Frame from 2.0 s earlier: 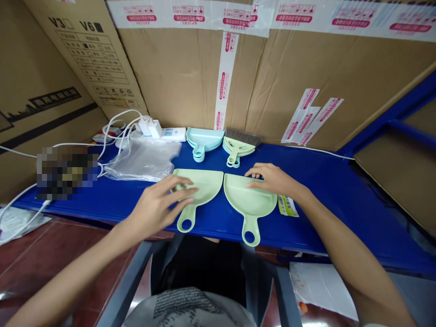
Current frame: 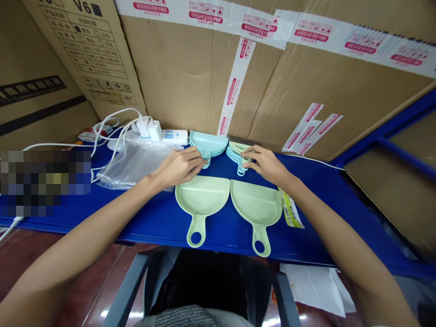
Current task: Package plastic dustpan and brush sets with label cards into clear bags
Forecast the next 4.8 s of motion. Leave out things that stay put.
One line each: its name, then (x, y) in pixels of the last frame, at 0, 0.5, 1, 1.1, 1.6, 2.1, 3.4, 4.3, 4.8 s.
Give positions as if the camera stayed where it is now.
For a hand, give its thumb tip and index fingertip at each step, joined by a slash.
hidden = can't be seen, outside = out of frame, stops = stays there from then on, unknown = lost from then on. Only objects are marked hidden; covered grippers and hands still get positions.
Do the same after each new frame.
green hand brush: (241, 149) (243, 146) (207, 190) (199, 196) (197, 193) (200, 195) stops
green hand brush: hidden hidden (239, 154) (239, 154) (239, 154) (239, 154) (239, 154) (238, 149) (249, 141)
left hand: (203, 164)/(204, 166) (197, 154)/(200, 156) (185, 141)/(190, 143) (187, 143)/(192, 144) (191, 147)/(195, 148) (193, 149)/(197, 150) (180, 157)/(171, 146) (182, 148)/(182, 134) (186, 147)/(192, 141)
right hand: (242, 164)/(237, 156) (254, 143)/(250, 146) (212, 227)/(200, 215) (199, 238)/(189, 228) (187, 247)/(191, 209) (201, 229)/(194, 215) (246, 179)/(241, 154) (247, 159)/(241, 148) (255, 157)/(254, 147)

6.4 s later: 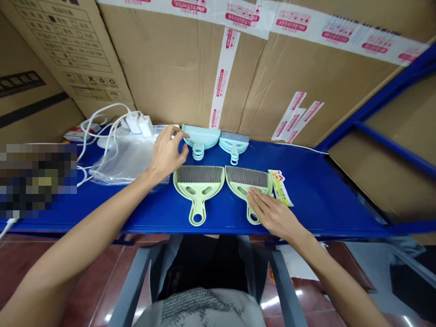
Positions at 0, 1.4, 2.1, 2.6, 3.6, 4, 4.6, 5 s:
yellow-green label card: hidden hidden hidden hidden (292, 177) (224, 159) (205, 169) (203, 169)
yellow-green label card: hidden hidden hidden hidden (302, 180) (232, 169) (248, 172) (244, 173)
left hand: (185, 144)/(190, 139) (189, 204)/(217, 184) (194, 195)/(218, 175) (203, 157)/(206, 160) (202, 157)/(206, 159) (208, 161)/(215, 147) (199, 167)/(205, 168) (200, 173)/(206, 170)
right hand: (258, 204)/(246, 195) (241, 188)/(236, 174) (264, 167)/(260, 159) (272, 179)/(278, 170) (299, 165)/(297, 165) (241, 155)/(240, 138) (255, 167)/(256, 162) (246, 177)/(242, 168)

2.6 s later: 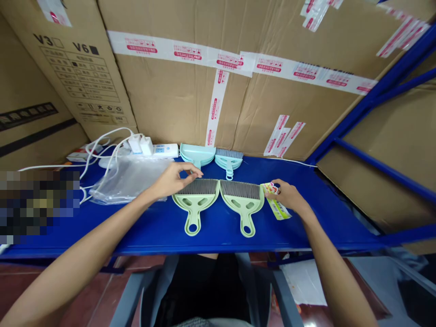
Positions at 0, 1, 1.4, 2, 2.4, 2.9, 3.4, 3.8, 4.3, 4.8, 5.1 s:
yellow-green label card: hidden (283, 191) (218, 176) (201, 185) (199, 185) (199, 187) (195, 187) stops
yellow-green label card: hidden (292, 193) (226, 185) (242, 187) stops
left hand: (199, 175)/(202, 177) (198, 174)/(201, 176) (203, 178)/(209, 165) (195, 184)/(201, 184) (196, 190)/(202, 186) (196, 189)/(203, 184) (182, 174)/(185, 176) (180, 178)/(185, 179) (182, 175)/(184, 177) (182, 175)/(184, 175) (184, 177)/(187, 178)
right hand: (266, 193)/(270, 184) (287, 179)/(286, 179) (233, 173)/(231, 158) (248, 182)/(249, 177) (240, 192)/(236, 183) (240, 192)/(236, 184) (245, 179)/(242, 177) (257, 171)/(256, 171) (264, 194)/(262, 184) (265, 189)/(268, 184) (263, 174)/(259, 171)

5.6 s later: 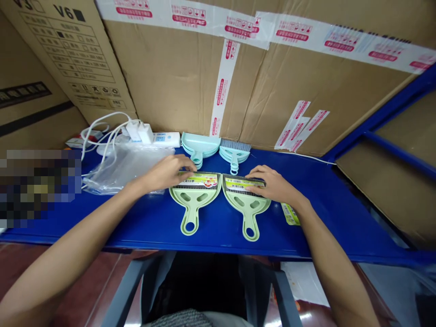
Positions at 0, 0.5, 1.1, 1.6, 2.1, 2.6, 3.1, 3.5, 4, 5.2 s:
green plastic dustpan: (195, 194) (195, 194) (195, 194) (195, 196) (205, 217) (242, 203) (255, 166) (267, 162) (248, 162) (227, 161)
green hand brush: (195, 192) (195, 192) (195, 192) (195, 194) (206, 215) (242, 201) (255, 165) (268, 161) (247, 161) (226, 158)
yellow-green label card: (198, 181) (198, 181) (198, 181) (196, 184) (214, 199) (254, 194) (266, 166) (283, 160) (261, 152) (234, 156)
yellow-green label card: (244, 185) (243, 185) (246, 186) (252, 190) stops
clear plastic bag: (127, 167) (127, 167) (127, 167) (127, 167) (127, 167) (127, 167) (139, 169) (183, 196) (205, 211) (207, 177)
left hand: (193, 174)/(195, 173) (196, 183)/(199, 177) (196, 185)/(198, 181) (195, 229)/(195, 228) (164, 291)/(178, 296) (199, 234)/(206, 221) (132, 167)/(126, 163) (167, 174)/(179, 169) (216, 181)/(221, 186) (222, 166)/(228, 172)
right hand: (245, 187)/(244, 180) (246, 189)/(246, 182) (248, 181)/(248, 177) (252, 171)/(251, 176) (246, 171)/(239, 181) (241, 181)/(235, 176) (263, 156)/(264, 155) (283, 146)/(279, 135) (252, 140)/(247, 117) (230, 146)/(231, 123)

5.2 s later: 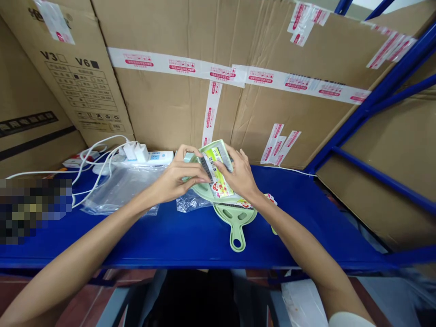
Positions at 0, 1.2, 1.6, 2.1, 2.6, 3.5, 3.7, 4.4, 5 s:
green plastic dustpan: (213, 176) (212, 168) (210, 169) (206, 167) (204, 166) (272, 164) (263, 172) (257, 177) (255, 175)
green hand brush: (211, 174) (213, 168) (210, 169) (206, 166) (204, 166) (271, 163) (263, 171) (257, 176) (255, 175)
yellow-green label card: (219, 172) (226, 166) (222, 167) (218, 164) (214, 164) (274, 157) (262, 166) (256, 172) (253, 170)
clear plastic bag: (194, 191) (202, 173) (204, 172) (202, 170) (213, 169) (271, 163) (262, 171) (257, 175) (255, 174)
left hand: (207, 180)/(212, 185) (186, 163)/(194, 164) (182, 162)/(190, 161) (177, 161)/(186, 159) (173, 158)/(184, 159) (188, 163)/(197, 166) (190, 164)/(197, 169) (190, 167)/(196, 172) (193, 169)/(198, 175)

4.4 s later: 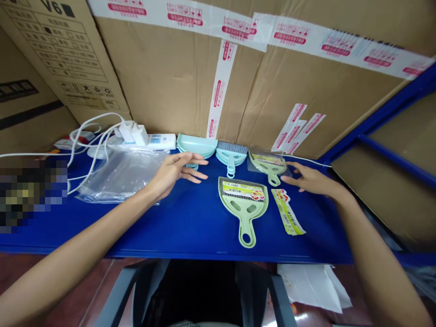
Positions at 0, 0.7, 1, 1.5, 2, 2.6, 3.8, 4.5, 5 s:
green plastic dustpan: (244, 201) (244, 201) (244, 201) (244, 201) (242, 204) (228, 204) (263, 171) (266, 171) (253, 186)
green hand brush: (243, 199) (243, 199) (243, 199) (243, 199) (242, 201) (228, 202) (264, 170) (267, 170) (252, 185)
yellow-green label card: (243, 191) (243, 191) (243, 191) (243, 191) (239, 192) (232, 193) (275, 171) (279, 170) (263, 179)
clear plastic bag: (123, 175) (123, 175) (123, 175) (123, 175) (123, 175) (123, 175) (137, 178) (204, 237) (194, 240)
left hand: (196, 153)/(203, 160) (199, 156)/(204, 163) (202, 159)/(205, 166) (210, 172)/(211, 178) (210, 182)/(212, 188) (223, 196)/(215, 187) (137, 174)/(124, 176) (217, 198)/(223, 199) (210, 197)/(212, 198)
right hand: (280, 175)/(282, 163) (274, 171)/(274, 164) (282, 171)/(282, 159) (278, 205)/(293, 181) (252, 235)/(240, 176) (223, 231)/(237, 177) (273, 157)/(272, 157) (279, 155)/(279, 154) (252, 169)/(254, 164)

